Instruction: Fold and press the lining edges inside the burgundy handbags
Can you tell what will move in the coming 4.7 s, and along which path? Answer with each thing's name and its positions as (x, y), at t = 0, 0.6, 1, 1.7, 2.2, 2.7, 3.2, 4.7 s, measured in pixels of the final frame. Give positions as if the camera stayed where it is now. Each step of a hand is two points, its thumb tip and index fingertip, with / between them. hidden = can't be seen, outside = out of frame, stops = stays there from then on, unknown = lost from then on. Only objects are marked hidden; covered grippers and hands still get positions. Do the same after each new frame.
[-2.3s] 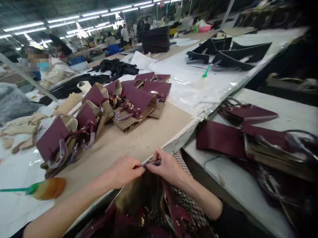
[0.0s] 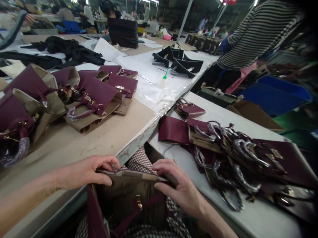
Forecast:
burgundy handbag with olive-brown lining: (128, 206) (125, 210) (125, 212) (125, 211) (127, 206) (128, 206) (128, 205) (133, 205)
left hand: (111, 183)/(119, 173) (111, 184)/(116, 175) (113, 184)/(116, 175) (114, 184)/(116, 176) (115, 181)/(112, 176) (118, 178)/(112, 177) (119, 176)/(113, 176) (128, 180)/(130, 184)
right hand: (157, 185)/(153, 172) (150, 189)/(150, 187) (151, 193)/(154, 199) (149, 189)/(147, 190) (155, 183)/(156, 175) (153, 183)/(148, 181) (153, 183)/(154, 191) (159, 192)/(147, 182)

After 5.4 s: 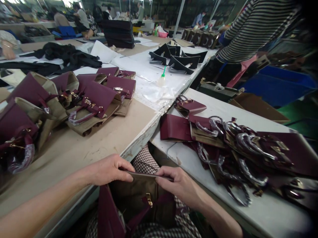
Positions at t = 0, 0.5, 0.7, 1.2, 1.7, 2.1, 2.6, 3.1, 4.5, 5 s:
burgundy handbag with olive-brown lining: (137, 207) (134, 198) (134, 199) (131, 203) (138, 195) (127, 207) (123, 211) outside (151, 210) (141, 195)
left hand: (133, 180)/(135, 183) (118, 183)/(121, 173) (113, 174)/(111, 176) (113, 175)/(112, 175) (124, 179)/(131, 163) (119, 192)/(125, 188) (101, 195)/(98, 209) (95, 201)/(81, 219) (279, 172)/(266, 162) (111, 208)/(93, 176)
right hand: (157, 178)/(154, 184) (140, 178)/(146, 184) (142, 176)/(141, 181) (115, 176)/(120, 176) (138, 158)/(138, 159) (130, 170)/(122, 171) (125, 170)/(124, 172) (121, 187)/(122, 187) (160, 154)/(153, 152) unknown

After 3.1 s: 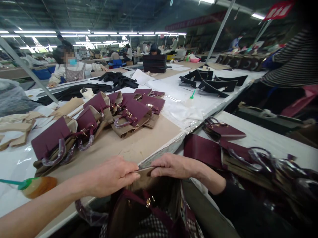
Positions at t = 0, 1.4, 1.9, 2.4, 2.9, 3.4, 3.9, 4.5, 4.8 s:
burgundy handbag with olive-brown lining: (147, 206) (174, 204) (165, 191) (159, 189) (159, 192) (151, 198) (149, 197) (146, 198) (147, 198)
left hand: (139, 175)/(128, 184) (280, 180)/(277, 178) (143, 191)/(132, 164) (138, 195)/(138, 183) (143, 194)/(141, 190) (137, 182)/(139, 178) (138, 193)/(137, 185) (128, 191)/(129, 189) (128, 192)/(131, 185)
right hand: (153, 175)/(152, 179) (185, 164)/(177, 163) unknown

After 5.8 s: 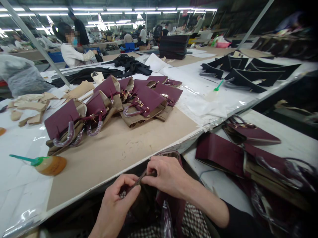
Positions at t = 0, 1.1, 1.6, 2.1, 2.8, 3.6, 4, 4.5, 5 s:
burgundy handbag with olive-brown lining: (155, 202) (146, 194) (141, 195) (148, 181) (166, 205) (168, 199) stops
left hand: (139, 187)/(137, 192) (127, 181)/(120, 190) (130, 175)/(127, 181) (148, 161)/(147, 160) (143, 172)/(155, 175) (168, 174)/(166, 179) (167, 173)/(163, 178) (164, 172)/(162, 176) (164, 172)/(160, 176)
right hand: (145, 179)/(152, 179) (155, 163)/(158, 164) (149, 161)/(152, 163) (160, 165)/(160, 149) (211, 212)/(194, 185) (198, 191)/(190, 188) (186, 183)/(177, 178) (175, 181)/(168, 180) (185, 193)/(182, 194)

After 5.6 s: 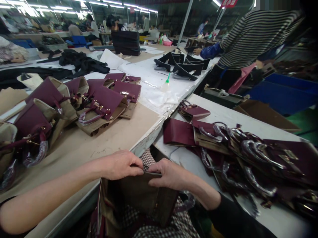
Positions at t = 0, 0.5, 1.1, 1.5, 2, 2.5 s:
left hand: (143, 173)/(141, 178) (133, 181)/(136, 168) (120, 172)/(120, 170) (119, 171)/(118, 174) (116, 167)/(115, 170) (111, 171)/(107, 180)
right hand: (152, 185)/(154, 184) (146, 174)/(148, 181) (125, 167)/(123, 170) (125, 169)/(125, 170) (122, 167)/(124, 172) (149, 171)/(154, 177)

